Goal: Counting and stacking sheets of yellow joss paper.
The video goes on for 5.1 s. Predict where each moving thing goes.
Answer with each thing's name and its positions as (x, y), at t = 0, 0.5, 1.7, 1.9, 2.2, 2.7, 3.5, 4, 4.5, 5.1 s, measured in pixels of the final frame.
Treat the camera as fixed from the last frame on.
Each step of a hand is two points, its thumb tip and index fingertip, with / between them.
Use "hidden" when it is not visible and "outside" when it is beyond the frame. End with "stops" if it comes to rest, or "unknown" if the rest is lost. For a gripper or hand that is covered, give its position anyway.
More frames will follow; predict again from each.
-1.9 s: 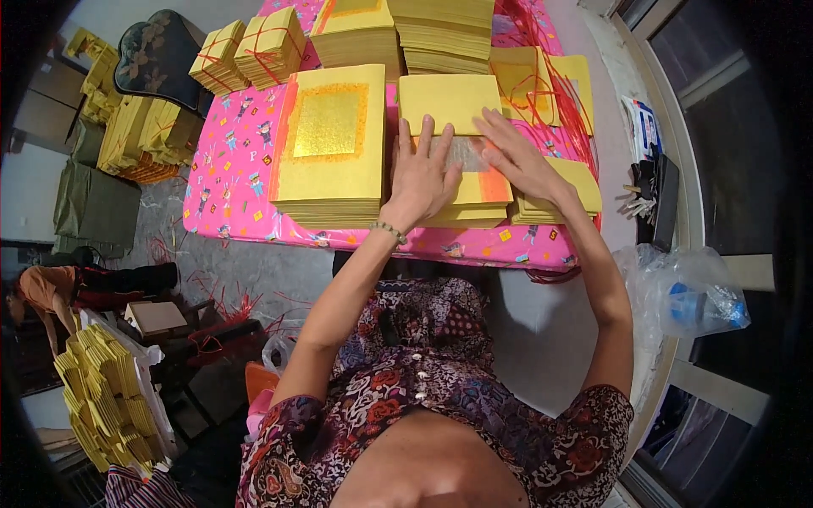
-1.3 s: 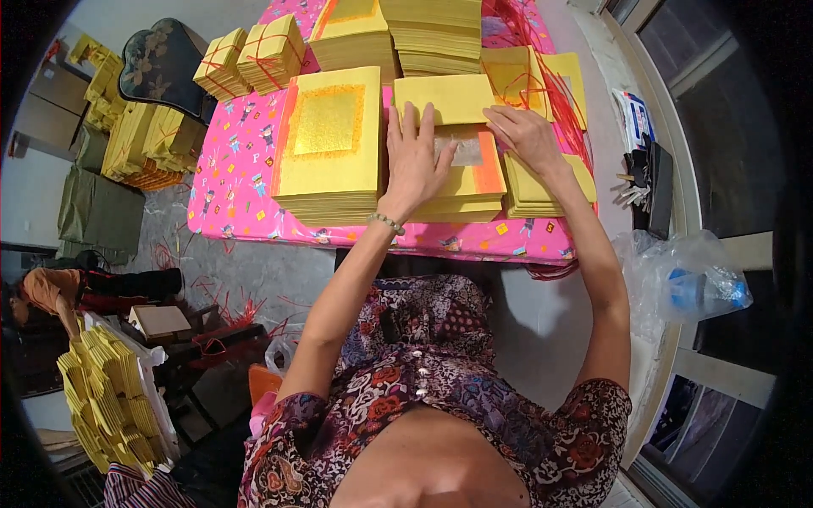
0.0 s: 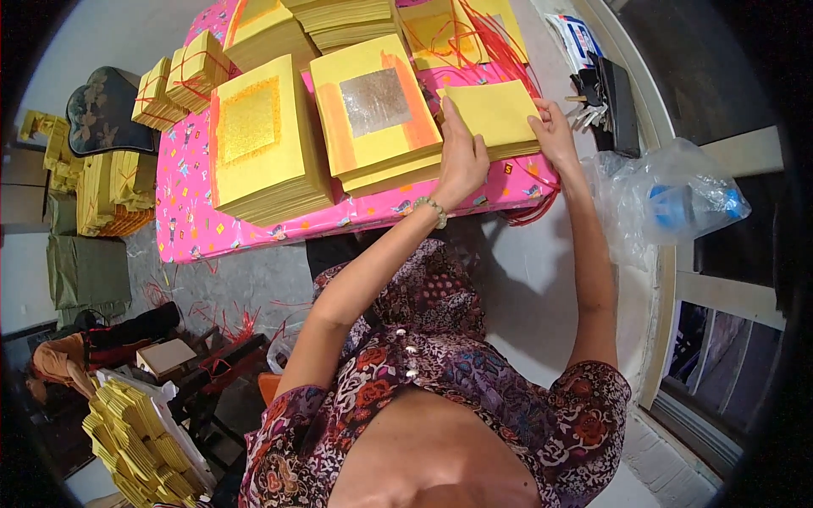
bunch of yellow joss paper sheets: (490, 114) (491, 119) (483, 121) (486, 122) (483, 123) (484, 116) (469, 116) stops
bunch of yellow joss paper sheets: (375, 103) (375, 103) (375, 103) (375, 103) (375, 103) (375, 103) (373, 102) (372, 101) (369, 98) (361, 76)
left hand: (477, 136)/(442, 95) (478, 144)/(467, 111) (485, 157)/(471, 124) (480, 184)/(477, 136) (463, 196)/(471, 143) (461, 194)/(470, 164) (397, 154)/(394, 147) (395, 153)/(395, 147) (391, 143)/(388, 143) (394, 138)/(391, 103)
right hand: (528, 117)/(531, 103) (528, 124)/(534, 109) (501, 126)/(505, 100) unknown

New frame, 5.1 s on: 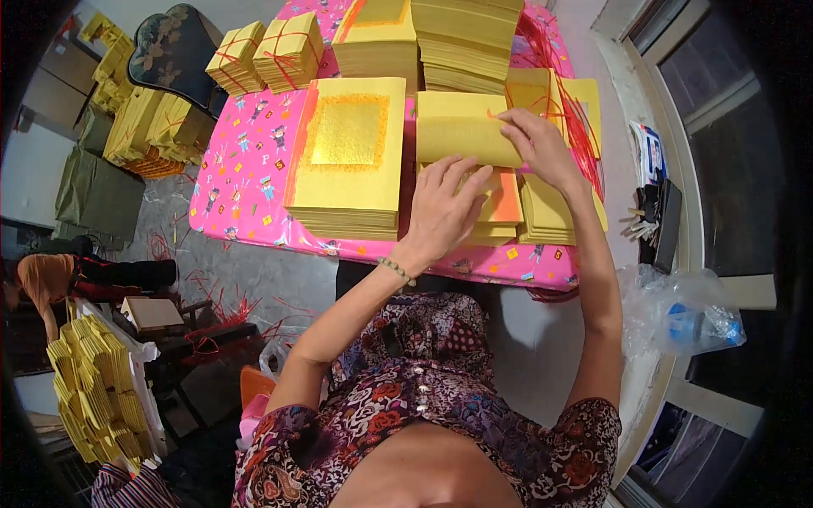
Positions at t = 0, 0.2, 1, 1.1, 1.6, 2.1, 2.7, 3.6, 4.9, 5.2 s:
left hand: (478, 200)/(490, 169) (481, 188)/(487, 142) (489, 176)/(481, 128) (490, 176)/(481, 128) (491, 176)/(481, 128) (491, 177)/(482, 130) (486, 177)/(474, 133) (482, 174)/(470, 135) (469, 181)/(451, 142) (469, 173)/(449, 136)
right hand: (505, 129)/(502, 121) (494, 104)/(493, 99) (459, 98)/(455, 92) (458, 98)/(455, 93) (457, 97)/(453, 92) (458, 99)/(453, 93) (455, 102)/(450, 93) (489, 156)/(482, 128) (477, 188)/(475, 149) (488, 164)/(485, 132)

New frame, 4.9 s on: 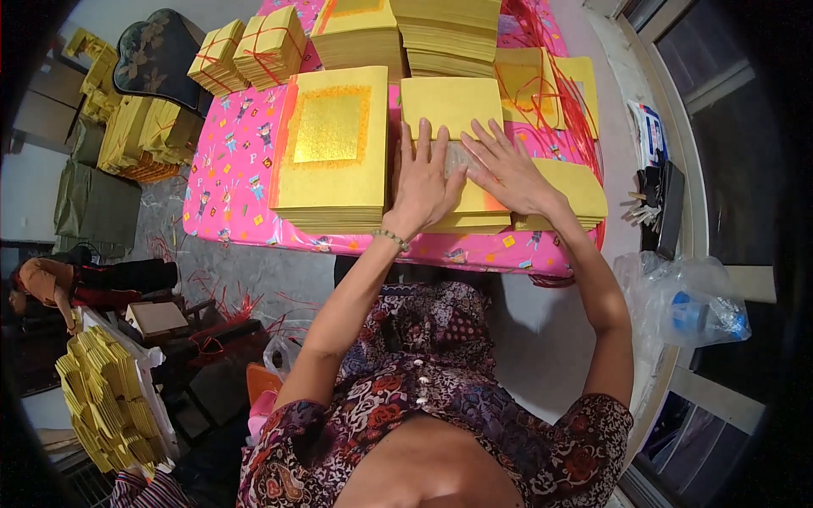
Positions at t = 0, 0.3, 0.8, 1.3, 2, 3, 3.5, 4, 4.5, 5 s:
bunch of yellow joss paper sheets: (451, 108) (450, 106) (456, 106) (494, 129) (549, 166) (557, 187) (553, 187) (551, 188) (551, 186) (563, 188)
left hand: (461, 168)/(440, 129) (460, 160)/(437, 122) (454, 139)/(400, 103) (455, 158)/(435, 122) (514, 184)/(498, 148) (529, 198)/(527, 167) (528, 195)/(525, 167) (540, 209)/(546, 190) (534, 230)/(559, 200) (465, 211)/(469, 187)
right hand: (469, 175)/(466, 135) (480, 149)/(475, 116) (497, 138)/(495, 124) (546, 158)/(556, 133) (592, 185)/(588, 172) (586, 193)/(590, 193) (579, 181)/(590, 168) unknown

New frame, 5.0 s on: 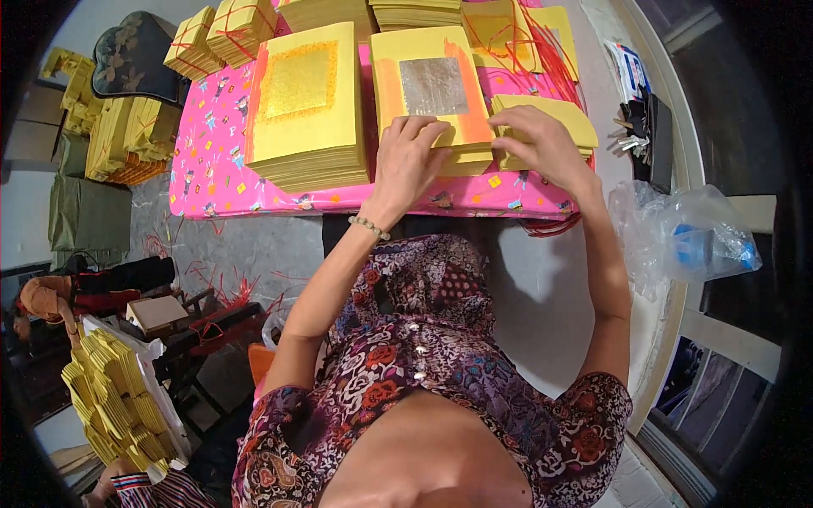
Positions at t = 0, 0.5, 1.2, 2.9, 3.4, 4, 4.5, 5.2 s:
bunch of yellow joss paper sheets: (432, 86) (431, 87) (431, 85) (422, 59) stops
left hand: (445, 153)/(446, 127) (442, 142)/(440, 133) (441, 137)/(437, 133) (461, 102)/(444, 58) (460, 106)/(443, 63) (431, 88)/(435, 62) (433, 91)/(433, 63) (438, 102)/(434, 69)
right hand: (501, 139)/(500, 118) (490, 133)/(494, 127) (489, 129)/(493, 127) (415, 36)/(408, 30) (414, 40)/(410, 33) (413, 40)/(409, 33) (413, 43)/(408, 35) (450, 112)/(447, 70)

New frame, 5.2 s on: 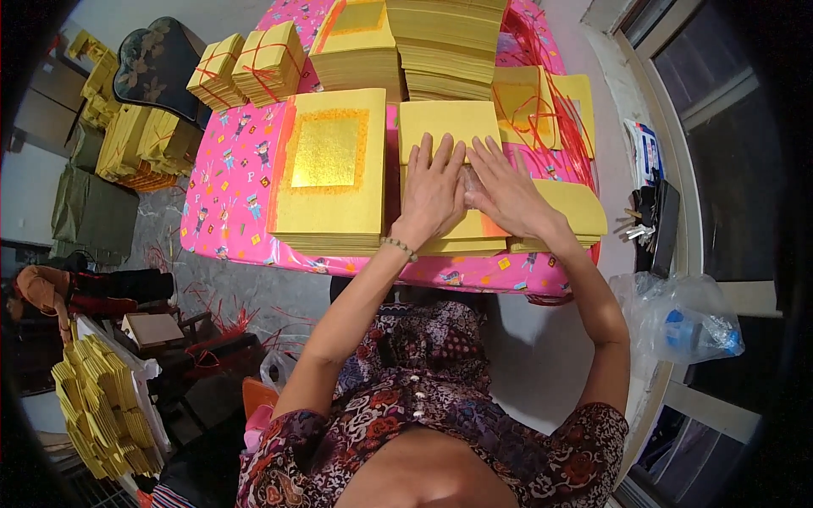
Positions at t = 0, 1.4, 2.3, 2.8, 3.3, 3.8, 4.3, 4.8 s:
bunch of yellow joss paper sheets: (448, 130) (450, 133) (449, 130) (447, 130) (450, 123) (472, 161) (510, 190) (558, 185)
left hand: (460, 179)/(460, 144) (462, 186)/(460, 146) (461, 187)/(448, 148) (458, 187)/(446, 148) (465, 188)/(449, 157) (453, 183)/(442, 159) (478, 222)/(470, 185) (539, 192)/(514, 141)
right hand: (471, 192)/(473, 147) (495, 152)/(509, 160) unknown

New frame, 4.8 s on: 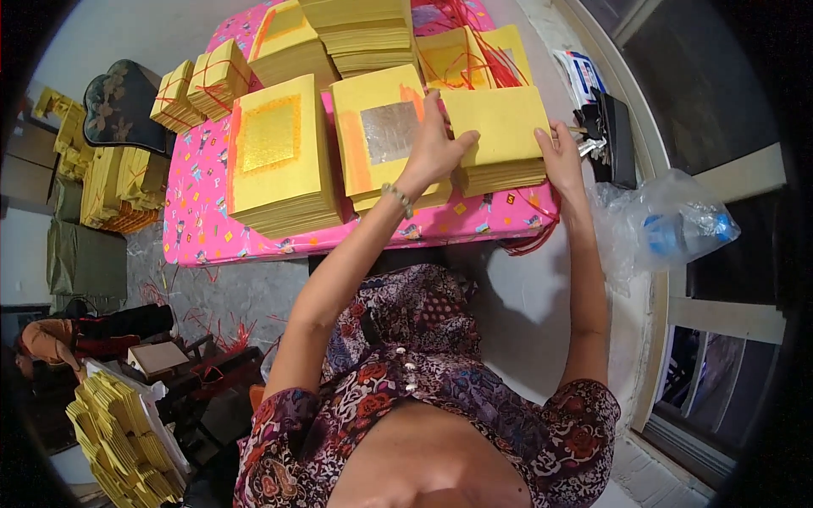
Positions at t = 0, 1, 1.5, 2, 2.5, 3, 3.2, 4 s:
bunch of yellow joss paper sheets: (495, 124) (501, 146) (490, 148) (486, 147) (485, 146) (485, 147) hidden hidden
left hand: (474, 133)/(440, 93) (479, 156)/(462, 120) (473, 150)/(468, 113) (475, 157)/(478, 145) (467, 237)/(464, 201) (472, 238)/(465, 197) (473, 239)/(464, 195) (473, 237)/(464, 189)
right hand: (536, 129)/(537, 121) (525, 144)/(539, 130) (501, 153)/(511, 125) stops

